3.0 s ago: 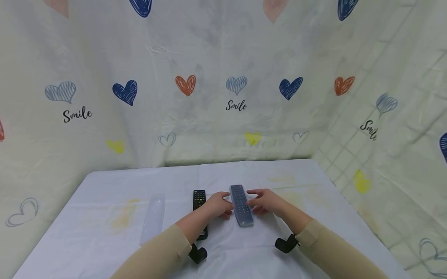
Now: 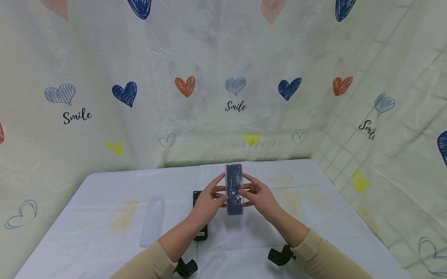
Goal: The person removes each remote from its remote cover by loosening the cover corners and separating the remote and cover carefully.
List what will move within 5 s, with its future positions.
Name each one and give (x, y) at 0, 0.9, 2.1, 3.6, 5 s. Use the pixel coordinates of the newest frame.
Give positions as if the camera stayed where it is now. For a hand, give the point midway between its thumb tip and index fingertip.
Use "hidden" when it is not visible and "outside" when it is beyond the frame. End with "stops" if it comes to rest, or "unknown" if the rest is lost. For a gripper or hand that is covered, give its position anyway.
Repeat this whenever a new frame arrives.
black remote control: (234, 189) (232, 191) (230, 192) (227, 199) (227, 203)
translucent silicone remote cover: (234, 190) (232, 191) (230, 193) (228, 201) (228, 206)
right hand: (245, 182) (245, 194) (242, 187) (237, 193) (238, 198)

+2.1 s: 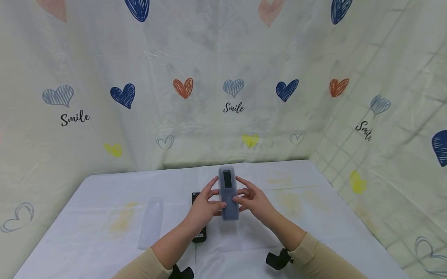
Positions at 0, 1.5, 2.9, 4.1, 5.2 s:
black remote control: (228, 193) (226, 200) (225, 204) (228, 199) (229, 201)
translucent silicone remote cover: (228, 195) (227, 202) (226, 207) (228, 202) (229, 204)
left hand: (228, 190) (225, 180) (226, 185) (232, 184) (234, 186)
right hand: (240, 188) (236, 194) (237, 199) (242, 185) (240, 182)

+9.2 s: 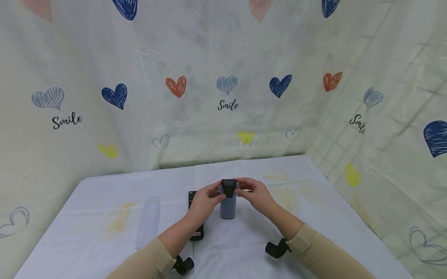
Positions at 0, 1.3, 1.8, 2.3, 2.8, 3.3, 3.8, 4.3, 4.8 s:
translucent silicone remote cover: (228, 204) (228, 206) (228, 208) (228, 209) (228, 209) (228, 207) (226, 209) (228, 214) (228, 215)
left hand: (230, 189) (227, 189) (227, 194) (228, 197) (229, 191) (231, 184) (230, 183) (230, 187) (233, 187)
right hand: (240, 186) (242, 189) (242, 195) (242, 198) (242, 191) (242, 183) stops

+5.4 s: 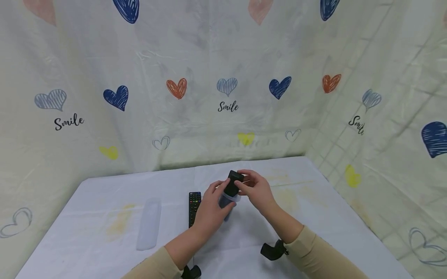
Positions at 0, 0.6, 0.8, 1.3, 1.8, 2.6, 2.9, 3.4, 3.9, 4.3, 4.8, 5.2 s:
black remote control: (230, 194) (226, 192) (226, 193) (231, 199) (230, 199) (233, 199) (234, 201) (236, 199) (238, 190) stops
translucent silicone remote cover: (226, 205) (223, 202) (223, 204) (231, 210) (229, 209) (234, 211) (234, 212) (236, 211) (236, 201) (237, 199) stops
left hand: (239, 192) (235, 191) (234, 193) (237, 195) (235, 194) (234, 187) (234, 186) (231, 188) (234, 201) stops
right hand: (242, 178) (240, 179) (242, 179) (242, 179) (241, 181) (240, 182) (240, 183) (243, 180) (248, 170) (250, 169) (254, 167) (254, 167)

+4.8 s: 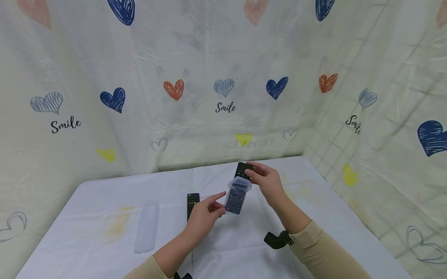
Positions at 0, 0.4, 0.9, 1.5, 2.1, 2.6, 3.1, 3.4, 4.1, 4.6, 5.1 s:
translucent silicone remote cover: (235, 198) (234, 199) (234, 196) (233, 195) (233, 198) (233, 199) (230, 197) (233, 196) (235, 199) (231, 206) (229, 206)

